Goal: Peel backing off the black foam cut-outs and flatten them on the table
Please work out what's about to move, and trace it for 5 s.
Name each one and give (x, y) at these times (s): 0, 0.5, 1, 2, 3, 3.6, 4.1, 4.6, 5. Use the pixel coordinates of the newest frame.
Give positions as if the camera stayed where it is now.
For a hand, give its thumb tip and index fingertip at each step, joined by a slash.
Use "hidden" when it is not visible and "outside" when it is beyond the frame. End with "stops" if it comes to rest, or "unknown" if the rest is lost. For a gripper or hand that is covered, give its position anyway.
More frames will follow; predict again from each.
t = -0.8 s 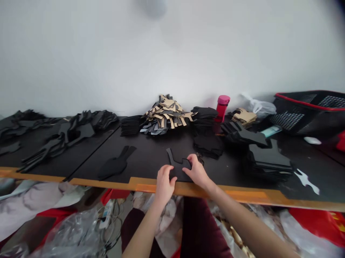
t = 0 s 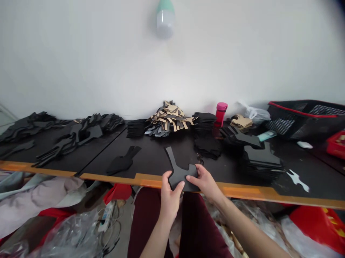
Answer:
black foam cut-out on fabric: (182, 178) (184, 186) (192, 189) (191, 189) (190, 176) (190, 178) (199, 176) (247, 134) (246, 140)
left hand: (181, 181)/(172, 173) (179, 170)/(175, 167) (189, 176)/(188, 170) (186, 181)/(186, 178) (184, 171)/(182, 168) (174, 148)/(175, 154) unknown
right hand: (187, 177)/(189, 170) (189, 181)/(191, 173) (188, 162)/(188, 163) (193, 149)/(192, 153) (195, 173)/(194, 166) (202, 178)/(198, 171) (211, 176)/(206, 169) (251, 130)/(252, 129) (248, 133)/(253, 129)

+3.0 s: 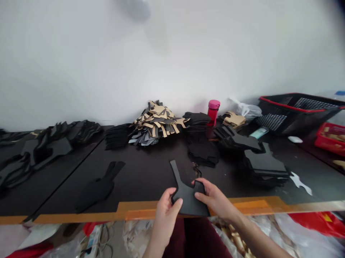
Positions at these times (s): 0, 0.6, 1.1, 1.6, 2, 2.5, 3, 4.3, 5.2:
black foam cut-out on fabric: (188, 199) (189, 205) (201, 202) (245, 136) (243, 142) stops
left hand: (181, 197)/(177, 189) (165, 170)/(167, 173) unknown
right hand: (195, 196)/(191, 185) (204, 205)/(198, 194) (216, 204)/(208, 193) (249, 132)/(249, 130) (245, 134)/(249, 130) (194, 154)/(194, 147) (191, 153)/(193, 149) (195, 134)/(194, 133) (153, 115)/(155, 112)

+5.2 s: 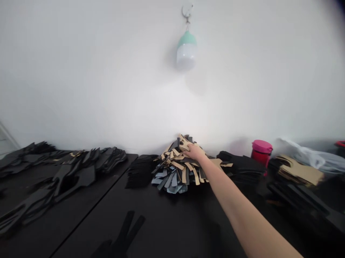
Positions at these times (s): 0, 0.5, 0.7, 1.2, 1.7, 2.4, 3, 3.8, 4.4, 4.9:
black foam cut-out: (185, 145) (211, 159) (196, 203) (195, 220) (210, 243) outside (170, 253) outside outside outside
tan backing paper: hidden hidden hidden hidden (210, 243) outside (170, 253) outside hidden hidden
foam cut-out with tan backing: hidden (210, 160) (193, 202) (191, 217) (195, 221) stops
right hand: (184, 151)/(186, 147) (222, 159)/(218, 154) (211, 211)/(204, 204) (212, 215)/(206, 210) (231, 249)/(231, 242) (211, 207)/(211, 207) (208, 219)/(208, 197) outside outside unknown

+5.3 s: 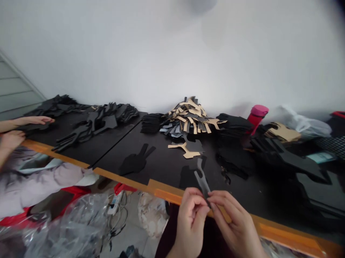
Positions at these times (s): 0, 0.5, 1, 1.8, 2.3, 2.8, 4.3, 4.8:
black foam cut-out: (204, 186) (205, 197) (218, 193) outside outside (257, 226) (193, 174) (193, 175)
tan backing paper: hidden (204, 196) (206, 191) (258, 257) hidden hidden hidden hidden
left hand: (204, 204)/(206, 210) (200, 200)/(202, 206) (202, 193)/(201, 192) outside outside (248, 235)/(232, 215) (183, 178)/(188, 174) (183, 178)/(188, 174)
right hand: (215, 207)/(209, 202) (217, 201)/(215, 198) (227, 191)/(225, 190) outside outside outside/(272, 255) (204, 178)/(200, 176) (204, 178)/(201, 175)

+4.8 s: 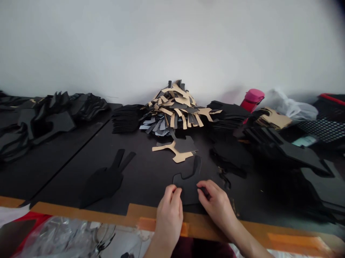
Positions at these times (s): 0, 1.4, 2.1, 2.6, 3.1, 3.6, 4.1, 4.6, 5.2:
black foam cut-out: (188, 188) (189, 190) (189, 191) (190, 188) (193, 189) (196, 186) stops
left hand: (176, 196)/(182, 189) (175, 191)/(183, 194) (179, 197)/(182, 196) (176, 199)/(191, 193) (175, 201)/(192, 193) (193, 192)/(193, 193) (194, 192)/(199, 182) stops
right hand: (202, 190)/(198, 187) (202, 190)/(198, 187) (201, 193)/(197, 188) (201, 194)/(197, 185) (201, 166)/(202, 157) (200, 161)/(198, 159) (199, 162)/(197, 159) (199, 160)/(198, 159) (201, 158)/(199, 156)

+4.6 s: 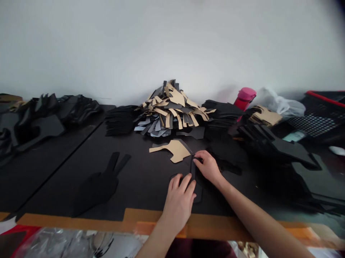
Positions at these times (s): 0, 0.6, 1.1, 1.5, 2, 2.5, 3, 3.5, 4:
black fabric cut-out: (198, 193) (198, 193) (198, 193) (192, 202) (188, 217) (199, 211) (212, 212) (220, 216) (319, 181)
black foam cut-out: (194, 186) (195, 186) (197, 184) (192, 192) (186, 210) (196, 205) (208, 206) (216, 211) (315, 178)
left hand: (192, 193)/(196, 182) (192, 193)/(196, 182) (197, 199)/(197, 187) (185, 197)/(170, 174) (173, 197)/(170, 189) (187, 209)/(183, 190) (206, 209)/(197, 193) (233, 236)/(200, 193) (195, 223)/(192, 205)
right hand: (196, 160)/(194, 159) (197, 157)/(195, 156) (194, 157)/(197, 156) (198, 157)/(200, 152) (196, 198)/(202, 198) (219, 210)/(210, 190) (229, 202)/(222, 196) (241, 213)/(243, 209) outside/(344, 170)

